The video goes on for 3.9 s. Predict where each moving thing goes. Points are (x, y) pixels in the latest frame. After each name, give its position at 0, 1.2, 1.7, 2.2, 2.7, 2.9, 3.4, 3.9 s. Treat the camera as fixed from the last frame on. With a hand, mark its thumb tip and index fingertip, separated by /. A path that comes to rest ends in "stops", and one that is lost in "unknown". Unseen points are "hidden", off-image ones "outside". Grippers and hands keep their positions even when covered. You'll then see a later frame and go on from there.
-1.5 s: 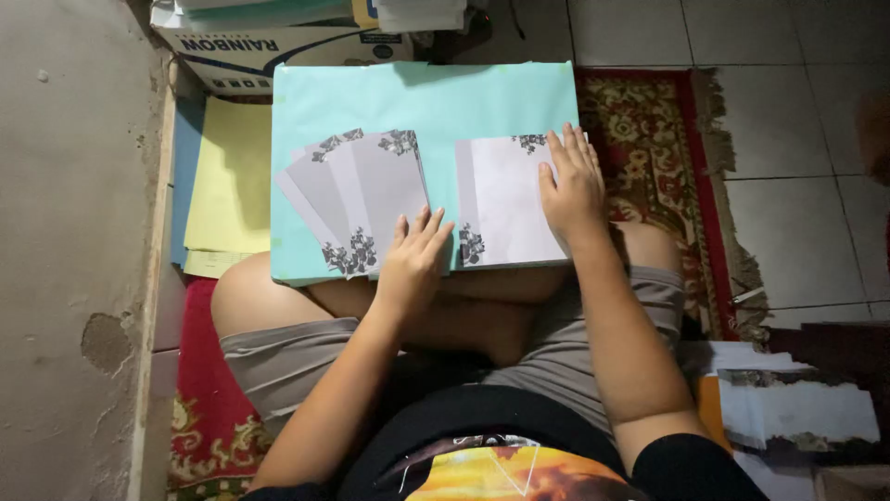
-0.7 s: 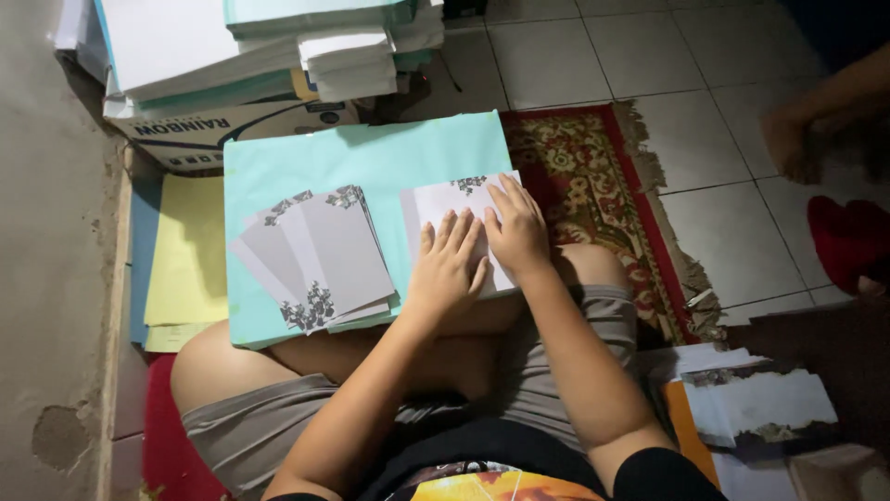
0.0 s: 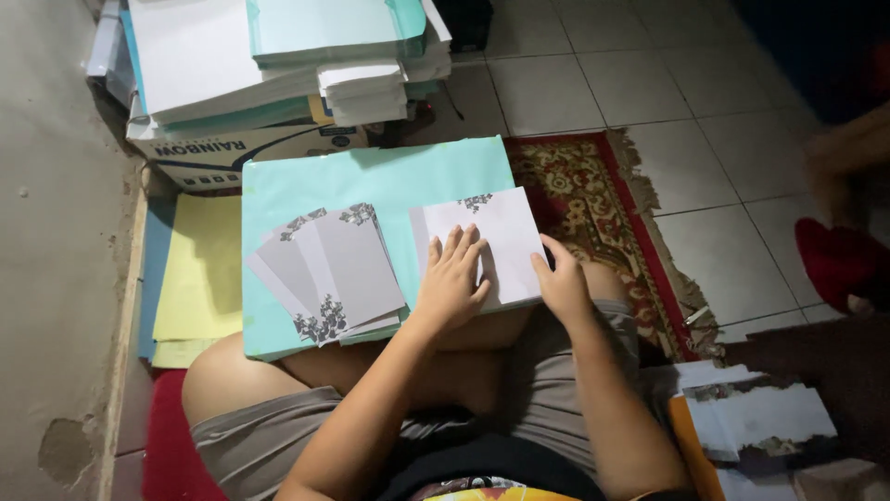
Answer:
grey floral invitation card: (480, 250) (474, 247) (455, 256) stops
left hand: (490, 286)/(486, 243) (482, 259)/(485, 234) (477, 267)/(470, 231) (477, 250)/(478, 208) (474, 247)/(469, 204) (473, 246)/(467, 205) (473, 241)/(464, 206) (461, 243)/(447, 206)
right hand: (535, 256)/(539, 237) (510, 264)/(502, 237) (497, 284)/(478, 252) (500, 290)/(483, 257) (500, 289)/(484, 252) (498, 292)/(484, 254) (483, 243)/(467, 208) (502, 278)/(498, 243)

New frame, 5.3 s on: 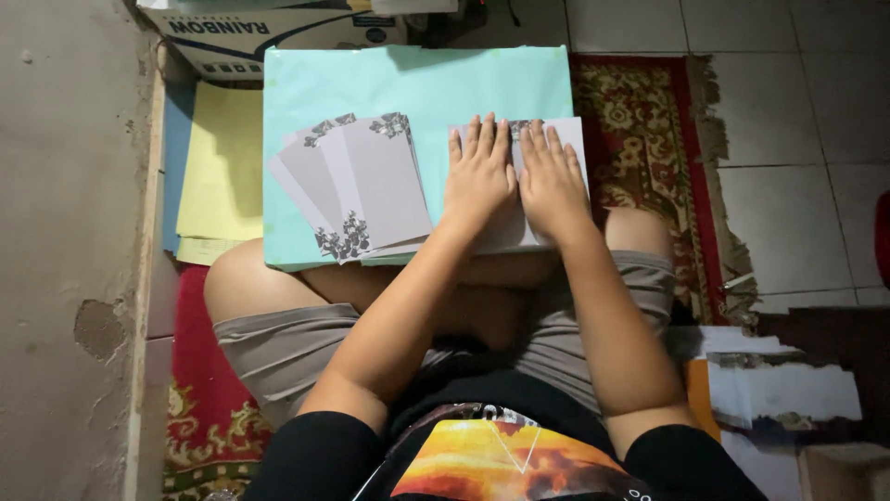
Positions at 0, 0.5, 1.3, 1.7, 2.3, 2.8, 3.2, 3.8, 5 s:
left hand: (510, 168)/(504, 121) (507, 170)/(501, 121) (526, 172)/(527, 133) (517, 183)/(514, 143) (519, 158)/(505, 118) (510, 206)/(498, 162) stops
right hand: (524, 172)/(523, 132) (519, 179)/(510, 141) (531, 233)/(526, 192) (526, 189)/(521, 149) (531, 243)/(529, 200) (518, 157)/(514, 121) (528, 224)/(526, 184) (524, 202)/(523, 162) (531, 209)/(526, 170)

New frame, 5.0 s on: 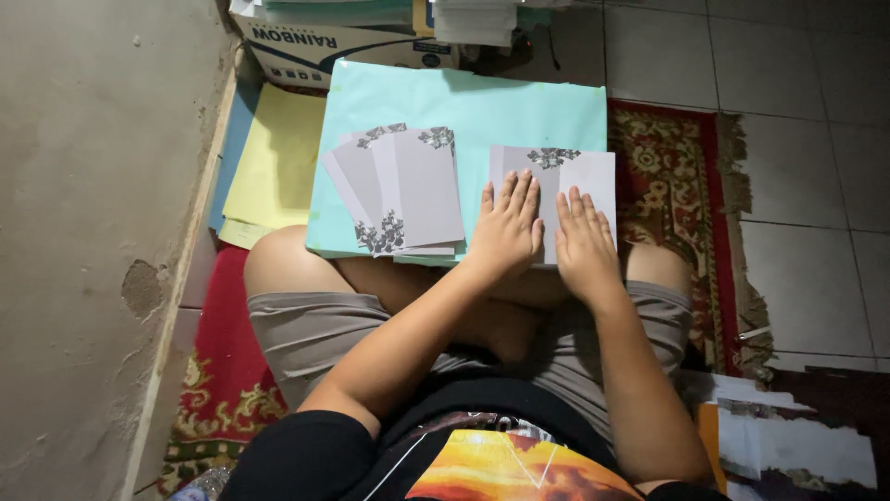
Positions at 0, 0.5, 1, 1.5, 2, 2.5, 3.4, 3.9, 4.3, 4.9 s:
grey floral invitation card: (524, 203) (522, 204) (520, 204) (521, 206) (517, 205) (525, 203) (521, 200) (427, 165) (399, 183) (410, 196)
grey floral invitation card: (420, 188) (420, 188) (420, 188) (420, 188) (420, 188) (420, 188) (420, 188) (364, 202) (348, 197) (358, 214)
left hand: (541, 224)/(535, 183) (541, 223)/(534, 183) (539, 223)/(534, 182) (539, 224)/(535, 182) (541, 224)/(536, 185) (551, 253)/(566, 209) (549, 272)/(552, 237) (450, 215)/(470, 191) (428, 251)/(428, 196) (402, 229)/(369, 202)
right hand: (559, 233)/(558, 196) (557, 221)/(557, 186) (558, 194)/(556, 161) (558, 244)/(558, 207) (560, 195)/(558, 160) (577, 193)/(568, 169) (591, 195)/(575, 186) (577, 201)/(576, 191) stops

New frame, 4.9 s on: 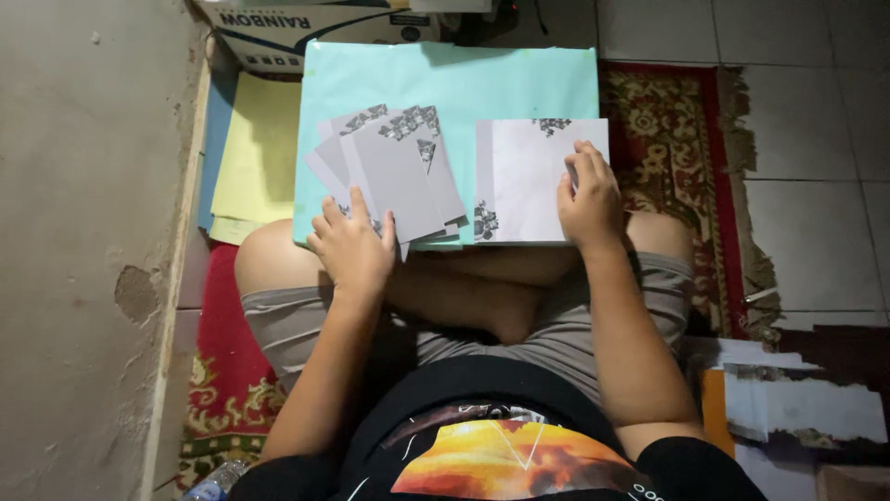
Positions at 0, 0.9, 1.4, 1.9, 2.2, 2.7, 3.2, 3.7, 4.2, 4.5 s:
grey floral invitation card: (540, 181) (540, 181) (554, 177) (562, 171) (563, 169) (538, 168) (523, 176) (512, 180) stops
grey floral invitation card: (343, 205) (359, 231) stops
left hand: (389, 216)/(352, 191) (557, 213)/(553, 161) (558, 212)/(551, 161) (563, 186)/(547, 169) (557, 180)/(547, 171) (538, 189)/(542, 161) (535, 179)/(506, 112) (536, 186)/(532, 146) stops
right hand: (565, 176)/(568, 164) (581, 180)/(590, 161) (591, 191)/(609, 172) (584, 196)/(567, 186) (590, 194)/(573, 186) (560, 205)/(563, 169) (544, 212)/(554, 170) (546, 165)/(546, 132) (550, 191)/(549, 158) (548, 158)/(547, 125)

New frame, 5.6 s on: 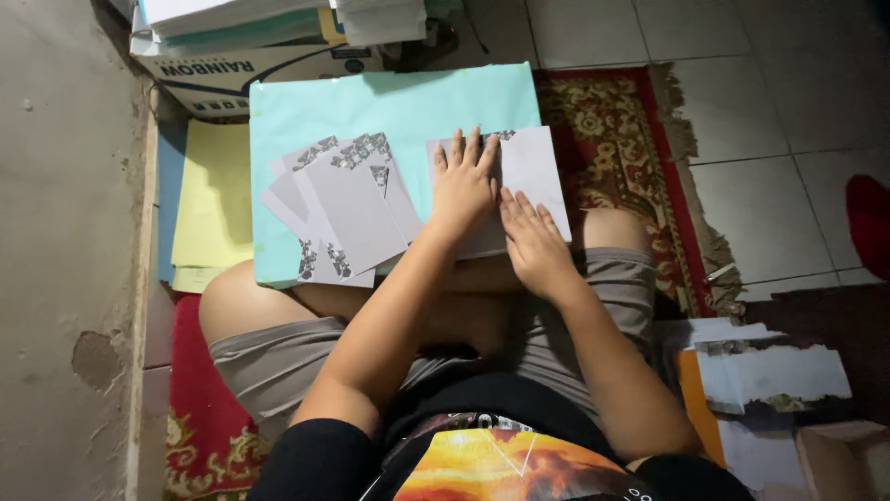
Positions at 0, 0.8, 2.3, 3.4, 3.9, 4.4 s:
left hand: (493, 183)/(495, 137) (484, 185)/(479, 142) (481, 182)/(474, 143) (488, 168)/(488, 135) stops
right hand: (509, 239)/(497, 205) (502, 199)/(487, 161) (500, 163)/(489, 129) (502, 179)/(489, 144) (506, 194)/(498, 159) (509, 228)/(499, 189)

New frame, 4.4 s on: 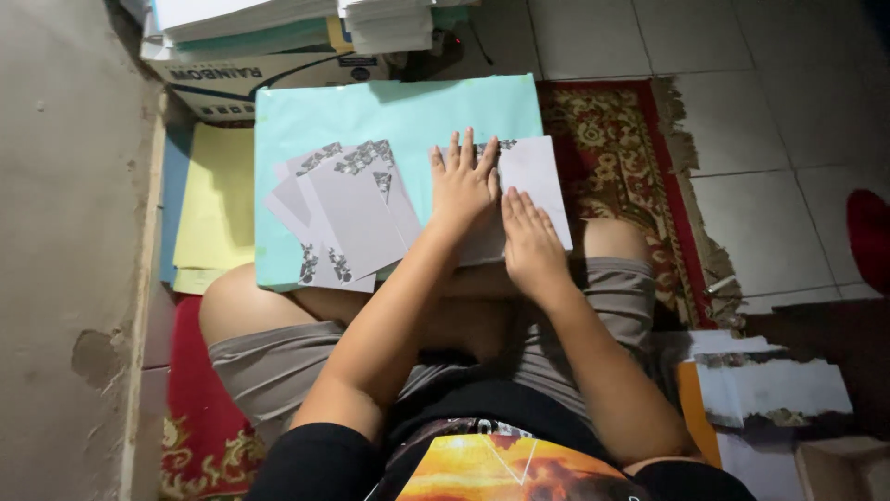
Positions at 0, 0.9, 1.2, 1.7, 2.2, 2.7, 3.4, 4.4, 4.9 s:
left hand: (495, 173)/(496, 140) (491, 173)/(489, 139) (489, 175)/(494, 139) (491, 176)/(496, 142) (488, 172)/(484, 140) (501, 192)/(507, 154) (502, 184)/(496, 147) (495, 207)/(485, 168) (494, 207)/(485, 167)
right hand: (511, 238)/(502, 198) (512, 223)/(501, 187) (503, 188)/(494, 153) (514, 234)/(504, 197) (504, 175)/(496, 143) (510, 226)/(506, 190) (513, 227)/(508, 189) (505, 175)/(497, 142) (519, 240)/(508, 202)

